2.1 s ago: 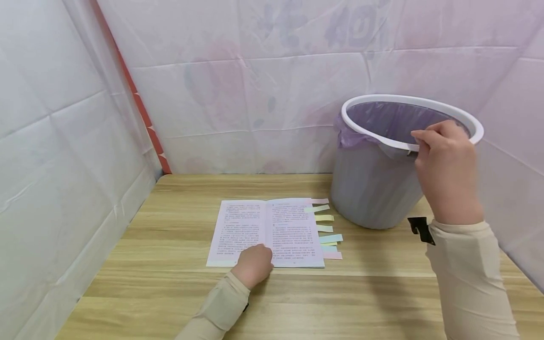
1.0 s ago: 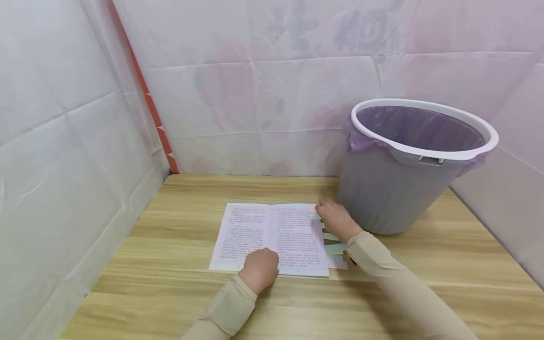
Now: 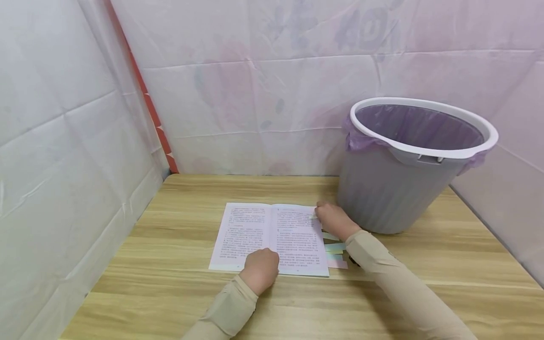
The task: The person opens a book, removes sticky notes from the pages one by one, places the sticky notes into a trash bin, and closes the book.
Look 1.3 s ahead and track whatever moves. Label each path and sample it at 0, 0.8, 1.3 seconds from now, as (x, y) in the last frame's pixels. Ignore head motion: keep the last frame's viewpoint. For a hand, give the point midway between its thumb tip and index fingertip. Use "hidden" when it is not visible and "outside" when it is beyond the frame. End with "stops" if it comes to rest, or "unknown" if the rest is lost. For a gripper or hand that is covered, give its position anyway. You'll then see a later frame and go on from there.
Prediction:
right hand: (330, 220) (330, 207) unknown

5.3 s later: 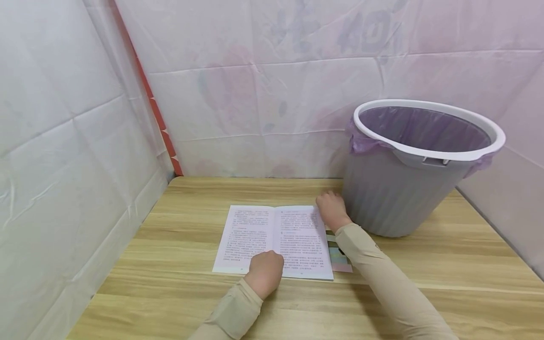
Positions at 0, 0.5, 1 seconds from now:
pink sticky tab: (318, 203) (306, 193) hidden
right hand: (332, 206) (323, 193) unknown

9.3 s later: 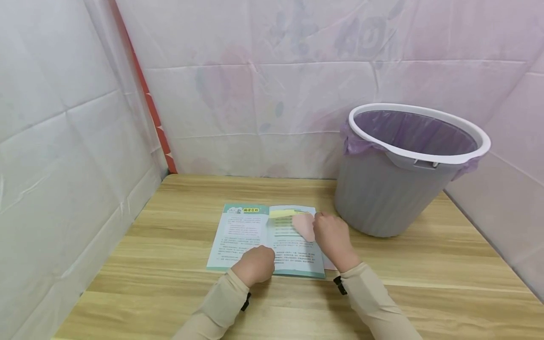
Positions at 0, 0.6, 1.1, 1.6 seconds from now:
pink square sticky note: (304, 226) (313, 215) (327, 184) hidden
right hand: (327, 228) (332, 222) (352, 188) unknown

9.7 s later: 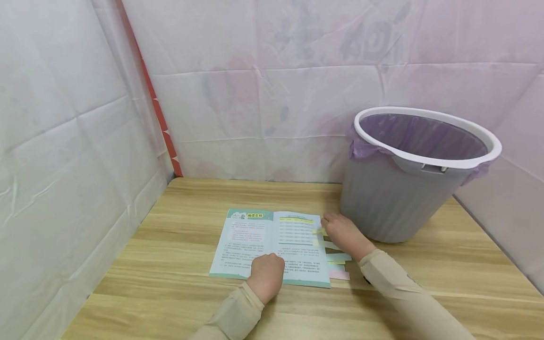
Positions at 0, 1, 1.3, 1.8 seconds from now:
yellow sticky tab: (320, 230) (325, 192) (367, 154) hidden
right hand: (336, 228) (348, 195) (398, 156) unknown

